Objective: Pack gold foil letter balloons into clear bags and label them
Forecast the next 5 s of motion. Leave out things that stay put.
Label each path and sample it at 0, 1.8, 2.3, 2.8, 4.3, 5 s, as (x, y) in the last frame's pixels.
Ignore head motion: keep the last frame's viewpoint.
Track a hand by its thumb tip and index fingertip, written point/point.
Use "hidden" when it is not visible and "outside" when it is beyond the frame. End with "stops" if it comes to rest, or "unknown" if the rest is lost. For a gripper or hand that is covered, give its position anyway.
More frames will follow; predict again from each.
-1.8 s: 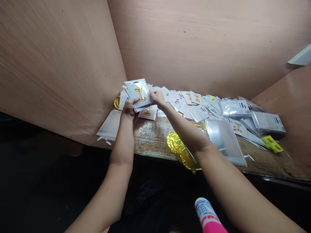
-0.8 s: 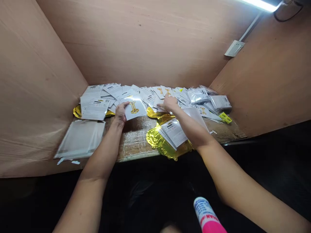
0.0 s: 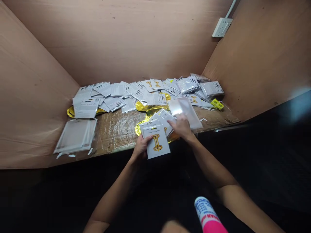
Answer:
stack of white letter balloon packets: (156, 140) (141, 129) (111, 127) (104, 132) (137, 129) (218, 137)
small bunch of white balloon packets: (164, 122) (159, 115) hidden hidden hidden hidden
left hand: (151, 137)/(148, 127) (137, 125)/(134, 119) (90, 142)/(95, 122) (101, 132)/(102, 128) (146, 126)/(144, 123) (175, 110)/(173, 111)
right hand: (167, 121)/(171, 119) (164, 114)/(158, 112) (118, 133)/(116, 122) (113, 141)/(111, 129) (147, 139)/(148, 127) (222, 142)/(223, 137)

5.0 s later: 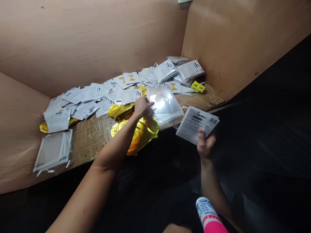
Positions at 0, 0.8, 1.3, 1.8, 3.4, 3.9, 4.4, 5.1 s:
stack of white letter balloon packets: (197, 126) (128, 166) (113, 183) (111, 182) (85, 139) (91, 137) (74, 138) (93, 135)
clear plastic bag: (164, 105) (108, 159) (101, 157) (98, 172) (84, 144) (90, 142) (72, 143) (88, 140)
left hand: (153, 103)/(149, 105) (97, 151)/(91, 155) (99, 162)/(91, 163) (94, 164)/(104, 161) (80, 152)/(74, 150) (84, 150)/(80, 150) (72, 147)/(73, 145) (91, 138)/(93, 130)
right hand: (200, 131)/(203, 125) (131, 158)/(130, 156) (111, 174)/(113, 170) (105, 176)/(111, 174) (98, 137)/(99, 133) (104, 135)/(106, 133) (83, 141)/(90, 137) (101, 154)/(106, 149)

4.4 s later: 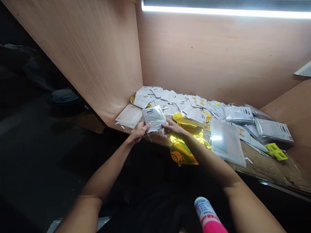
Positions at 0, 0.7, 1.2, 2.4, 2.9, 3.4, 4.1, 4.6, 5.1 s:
stack of white letter balloon packets: (155, 118) (158, 123) (155, 122) (154, 118) (154, 118) (156, 127) (156, 128) (156, 128) (132, 115)
clear plastic bag: (155, 121) (157, 125) (156, 124) (154, 122) (154, 122) (155, 132) (156, 129) (157, 128) (132, 115)
left hand: (152, 123)/(149, 122) (158, 125)/(159, 120) (162, 135)/(167, 119) (160, 121)/(160, 112) (160, 121)/(159, 112) (154, 130)/(161, 124) (147, 135)/(147, 139) (148, 126)/(143, 131) (126, 112)/(124, 109)
right hand: (160, 125)/(160, 124) (157, 140)/(160, 139) (155, 150)/(154, 138) (154, 136)/(153, 138) (152, 135)/(153, 136) (209, 191)/(220, 206) (163, 137)/(164, 140) (161, 125)/(165, 126) (135, 117)/(135, 116)

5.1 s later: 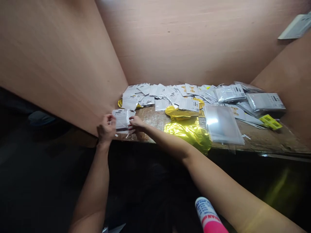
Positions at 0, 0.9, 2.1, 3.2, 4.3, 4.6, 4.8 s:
stack of white letter balloon packets: hidden (177, 98) (163, 99) (155, 99) (155, 98) (156, 96) (159, 94)
left hand: (114, 118)/(112, 116) (178, 104)/(177, 98) (161, 98)/(158, 94) (151, 98)/(148, 96) (155, 99)/(153, 93) (154, 97)/(154, 92) (156, 97)/(156, 93)
right hand: (126, 121)/(126, 120) (185, 98)/(182, 96) (192, 87)/(190, 86) (182, 94)/(182, 93) (164, 99)/(164, 95) (164, 91)/(167, 95) (167, 82)/(170, 90)

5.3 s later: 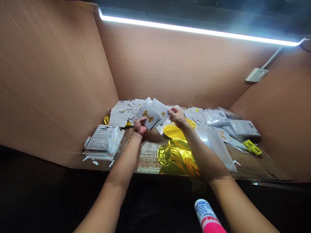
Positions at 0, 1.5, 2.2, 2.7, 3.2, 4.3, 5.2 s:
stack of white letter balloon packets: (150, 116) (148, 109) (132, 114) (135, 114) (138, 114) (145, 115) (145, 118)
white packet with gold letter I: hidden hidden hidden (162, 110) (153, 103) (152, 109) (155, 117)
left hand: (146, 118)/(145, 111) (146, 112)/(147, 114) (128, 113)/(131, 108) unknown
right hand: (165, 109)/(170, 112) (153, 118)/(151, 117) (164, 112)/(165, 113) (167, 110)/(167, 110) (159, 108)/(161, 109) (159, 116)/(158, 117) (168, 104)/(168, 103)

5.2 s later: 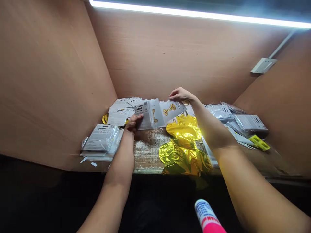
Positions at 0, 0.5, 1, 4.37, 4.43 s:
stack of white letter balloon packets: (145, 115) (145, 112) (147, 118) (133, 146) (132, 146)
white packet with gold letter I: (172, 109) (154, 104) hidden hidden hidden
left hand: (143, 115)/(143, 109) (142, 112)/(140, 109) (147, 116)/(146, 114) (137, 147)/(132, 141) (135, 145)/(132, 140)
right hand: (169, 100)/(169, 99) (164, 102)/(170, 104) (177, 98)/(177, 96) (143, 154)/(140, 142) (143, 150)/(141, 141)

